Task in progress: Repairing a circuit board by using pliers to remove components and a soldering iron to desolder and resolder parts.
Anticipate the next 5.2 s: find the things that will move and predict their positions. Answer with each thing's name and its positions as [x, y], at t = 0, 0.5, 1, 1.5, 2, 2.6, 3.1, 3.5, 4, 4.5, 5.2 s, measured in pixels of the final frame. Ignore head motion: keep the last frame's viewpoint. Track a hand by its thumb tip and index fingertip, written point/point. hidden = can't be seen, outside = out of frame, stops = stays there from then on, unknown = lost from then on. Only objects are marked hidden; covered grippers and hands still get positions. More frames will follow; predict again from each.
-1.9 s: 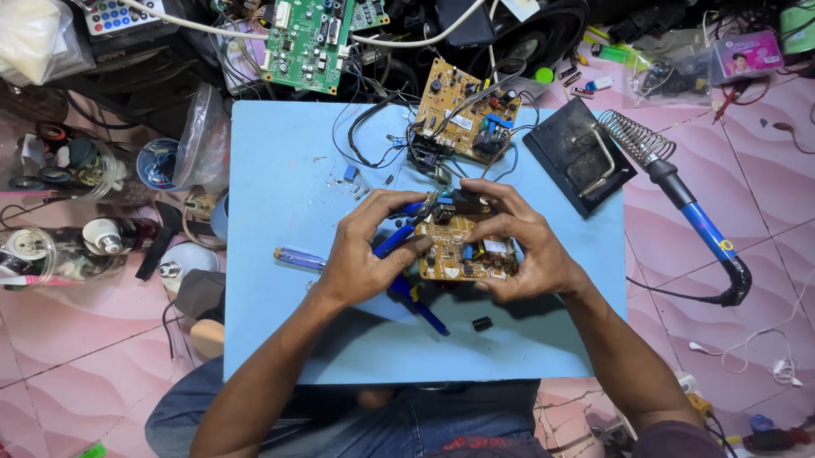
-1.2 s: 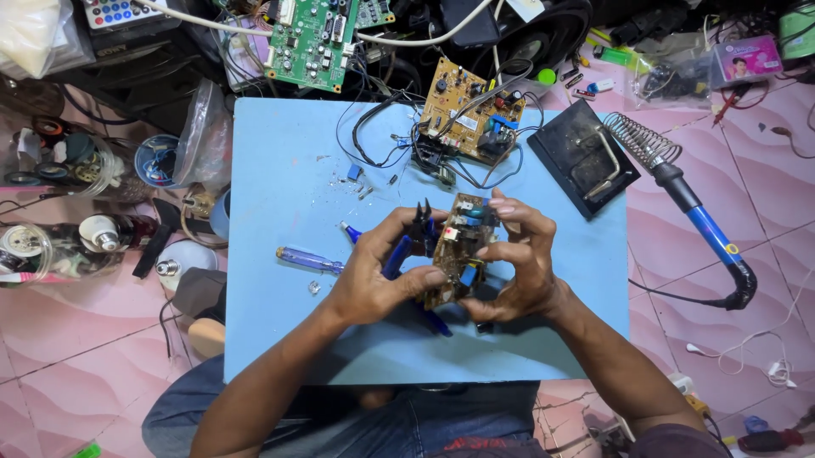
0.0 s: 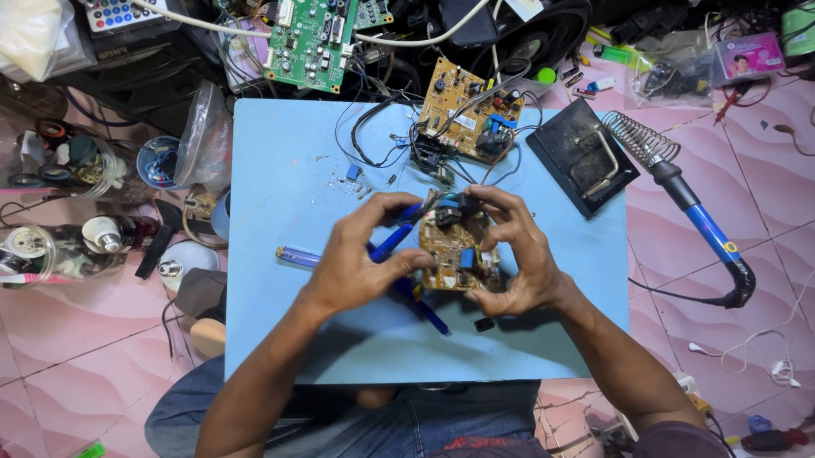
blue-handled cutting pliers: [402, 228] [434, 246] [435, 243] [432, 240] [433, 238] [431, 238] [407, 249] [410, 250] stops
left hand: [434, 258]/[420, 199] [448, 274]/[439, 209] [443, 265]/[440, 211] [434, 260]/[440, 209] [437, 258]/[440, 209] [430, 257]/[441, 210] [392, 261]/[413, 221] [393, 263]/[415, 222] [396, 263]/[420, 226] [399, 258]/[413, 230] [399, 259]/[408, 233]
right hand: [464, 300]/[479, 247] [454, 295]/[458, 242] [457, 289]/[460, 235] [454, 285]/[461, 234] [452, 282]/[461, 234] [455, 283]/[460, 231] [472, 282]/[466, 231] [473, 283]/[464, 232] [469, 281]/[460, 240] [470, 283]/[457, 249] [469, 285]/[456, 250]

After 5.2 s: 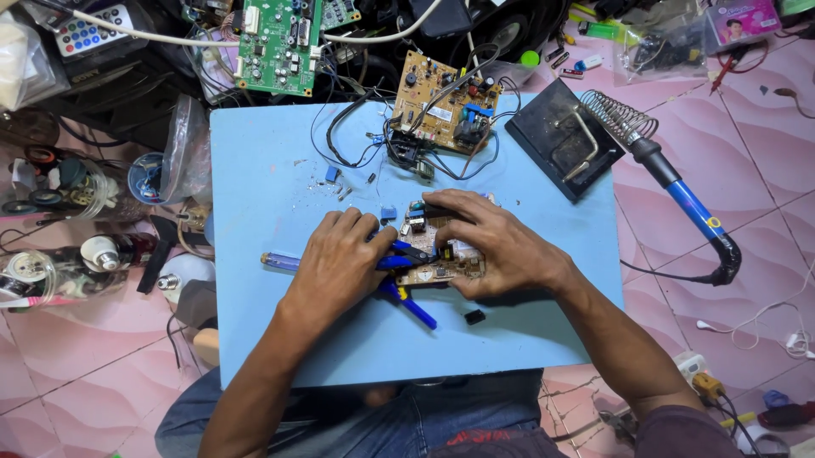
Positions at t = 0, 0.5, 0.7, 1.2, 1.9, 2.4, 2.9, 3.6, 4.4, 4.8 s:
brown circuit board with yellow transformer: [444, 248] [444, 248] [444, 249] [442, 246] [441, 245] [441, 245] [436, 246] [438, 246] [447, 239] [459, 225]
blue-handled cutting pliers: [396, 254] [395, 256] [395, 255] [395, 253] [396, 253] [393, 248] [362, 226] [358, 209] [366, 225] [372, 238]
left hand: [383, 260]/[390, 233] [380, 257]/[385, 237] [383, 250]/[391, 232] [382, 234]/[391, 228] [380, 234]/[382, 229] [372, 235]/[375, 228] [354, 230]/[360, 199] [365, 226]/[359, 183] [379, 241]/[381, 198] [396, 260]/[400, 220]
right hand: [452, 282]/[436, 248] [454, 281]/[435, 245] [454, 280]/[434, 241] [449, 281]/[432, 236] [433, 260]/[433, 240] [430, 257]/[431, 239] [432, 243]/[427, 225] [445, 294]/[432, 219] [467, 279]/[446, 228] [473, 236]/[466, 214]

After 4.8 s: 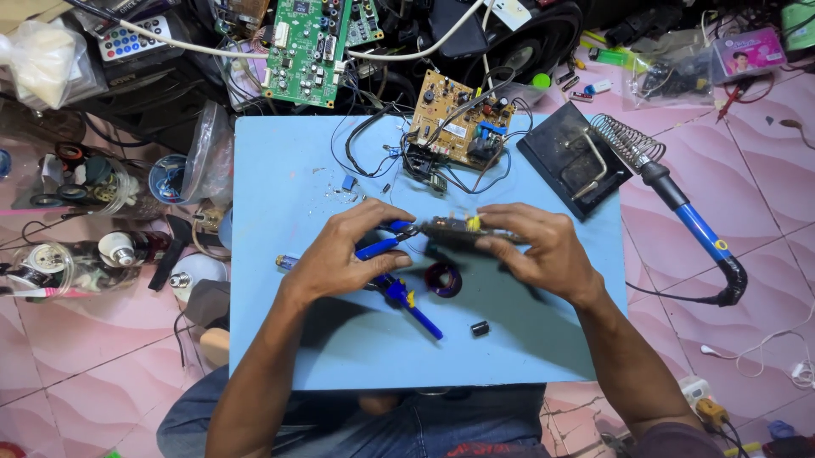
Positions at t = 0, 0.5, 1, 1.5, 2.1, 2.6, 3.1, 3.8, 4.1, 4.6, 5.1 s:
brown circuit board with yellow transformer: [469, 230] [473, 221] [468, 223] [441, 245] [440, 234] stops
blue-handled cutting pliers: [386, 238] [392, 230] [381, 234] [362, 200] [354, 195] [356, 196] [353, 197] [357, 198] [353, 197] stops
left hand: [408, 260]/[414, 222] [414, 249]/[417, 209] [400, 250]/[414, 210] [384, 225]/[393, 203] [381, 237]/[382, 199] stops
right hand: [482, 241]/[476, 220] [497, 201]/[493, 197] [481, 231]/[485, 220] [457, 266]/[451, 264] [444, 282]/[461, 195] [439, 280]/[467, 189] [440, 280]/[475, 187] [442, 281]/[487, 187] [440, 278]/[478, 189] [445, 281]/[467, 188] [443, 280]/[479, 182]

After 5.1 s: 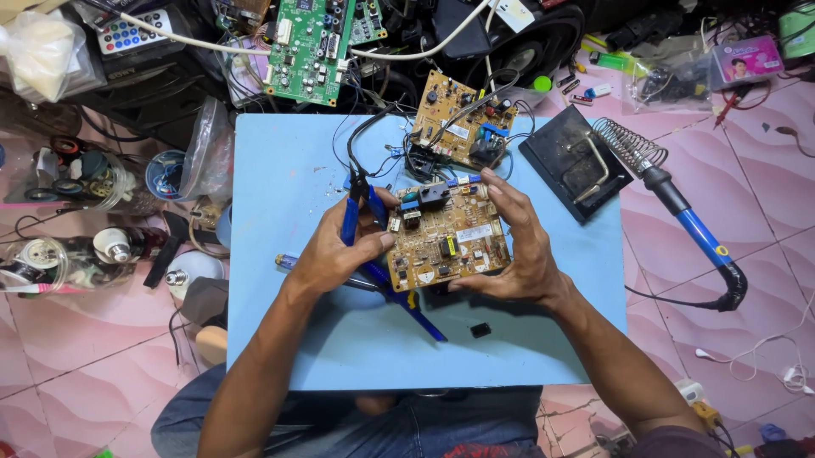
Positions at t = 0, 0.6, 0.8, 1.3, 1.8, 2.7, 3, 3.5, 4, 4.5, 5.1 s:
right hand: [449, 282]/[490, 186] [449, 279]/[493, 184] [448, 279]/[492, 184] [450, 283]/[506, 192] [448, 281]/[501, 196] [446, 281]/[479, 211] [445, 278]/[469, 240] [450, 279]/[470, 244] [449, 279]/[471, 245] [453, 277]/[469, 239] [455, 284]/[446, 227]

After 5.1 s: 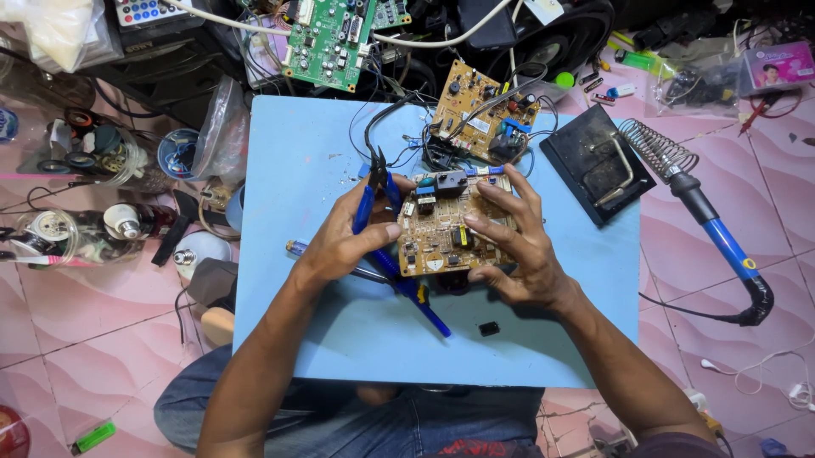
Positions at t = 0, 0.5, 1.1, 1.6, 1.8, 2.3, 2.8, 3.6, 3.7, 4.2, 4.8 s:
brown circuit board with yellow transformer: [457, 225] [458, 223] [461, 225] [462, 226] [464, 228] [465, 231] [475, 246] [462, 236] [463, 234] [464, 235] [478, 236]
blue-handled cutting pliers: [376, 190] [378, 192] [382, 202] [379, 198] [357, 180] [390, 233] [390, 268] [341, 175] [344, 177] [335, 182] [335, 182]
left hand: [395, 235]/[410, 187] [404, 235]/[414, 185] [405, 235]/[417, 193] [400, 235]/[417, 189] [382, 198]/[380, 163] [425, 262]/[437, 229] [432, 288]/[446, 253] [367, 185]/[330, 152] [376, 184]/[336, 154] [422, 233]/[424, 188] [421, 230]/[427, 203]
right hand: [468, 279]/[463, 220] [461, 271]/[459, 224] [454, 269]/[461, 228] [457, 272]/[464, 230] [456, 270]/[467, 233] [457, 264]/[461, 244] [456, 277]/[487, 254] [452, 270]/[468, 241] [453, 273]/[467, 240] [467, 282]/[471, 228] [480, 269]/[518, 208]

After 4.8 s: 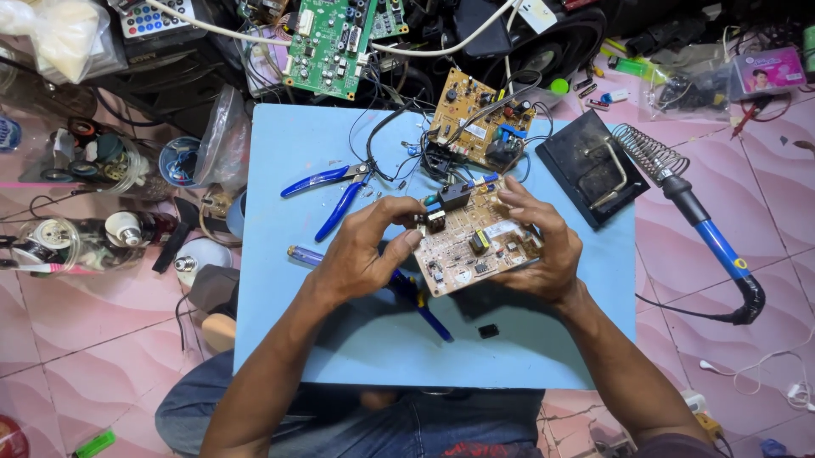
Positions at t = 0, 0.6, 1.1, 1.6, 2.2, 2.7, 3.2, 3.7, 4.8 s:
left hand: [419, 234]/[424, 208] [430, 266]/[426, 209] [421, 232]/[426, 232] [425, 232]/[426, 236] [430, 240]/[433, 246] [435, 250]/[436, 254] [433, 249]/[436, 250] [435, 257]/[440, 259] [433, 267]/[421, 269]
right hand: [477, 272]/[512, 211] [480, 266]/[527, 208] [481, 255]/[514, 221] [484, 245]/[517, 223] [484, 248]/[523, 228] [493, 244]/[528, 233] [498, 243]/[527, 234] [487, 244]/[522, 233] [490, 260]/[528, 243]

